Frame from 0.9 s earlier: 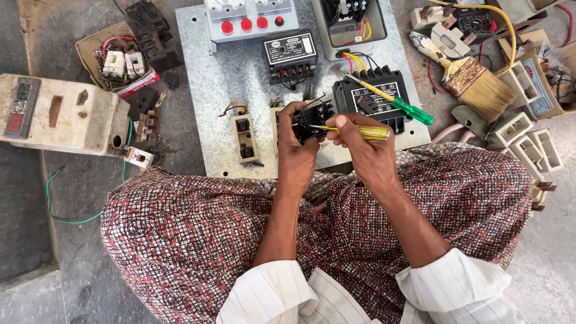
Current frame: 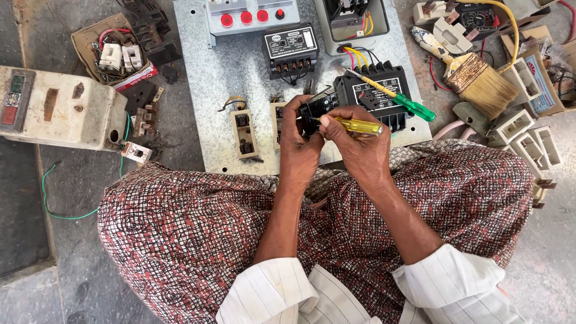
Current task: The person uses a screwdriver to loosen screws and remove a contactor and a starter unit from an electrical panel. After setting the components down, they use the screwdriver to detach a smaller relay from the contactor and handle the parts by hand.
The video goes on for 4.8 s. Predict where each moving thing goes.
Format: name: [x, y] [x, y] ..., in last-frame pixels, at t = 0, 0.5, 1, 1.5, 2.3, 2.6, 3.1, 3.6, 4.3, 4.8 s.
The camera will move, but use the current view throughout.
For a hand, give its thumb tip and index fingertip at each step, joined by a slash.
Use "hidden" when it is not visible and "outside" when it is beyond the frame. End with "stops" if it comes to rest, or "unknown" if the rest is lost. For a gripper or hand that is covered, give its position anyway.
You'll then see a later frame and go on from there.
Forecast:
yellow-handled screwdriver: [353, 125] [351, 129] [350, 134] [349, 132] [378, 127] [379, 126] [388, 123] [373, 128] [431, 99] [392, 93]
small black relay: [318, 112] [318, 111] [317, 112] [317, 112] [316, 110] [317, 110] [319, 108] [326, 110] [318, 123] [351, 125]
left hand: [326, 128]/[311, 97] [327, 127]/[310, 97] [327, 128]/[309, 99] [327, 128]/[308, 98] [318, 133]/[300, 97] [320, 132]/[301, 95] [320, 131]/[300, 93] [313, 127]/[308, 92] [298, 126]/[321, 86] [335, 104]/[356, 98]
right hand: [323, 124]/[328, 117] [325, 124]/[327, 120] [324, 126]/[326, 125] [323, 126]/[324, 124] [359, 118]/[360, 108] [361, 117]/[362, 108] [360, 117]/[371, 103] [338, 129]/[356, 107] [415, 102]/[395, 117] [394, 103]/[395, 104]

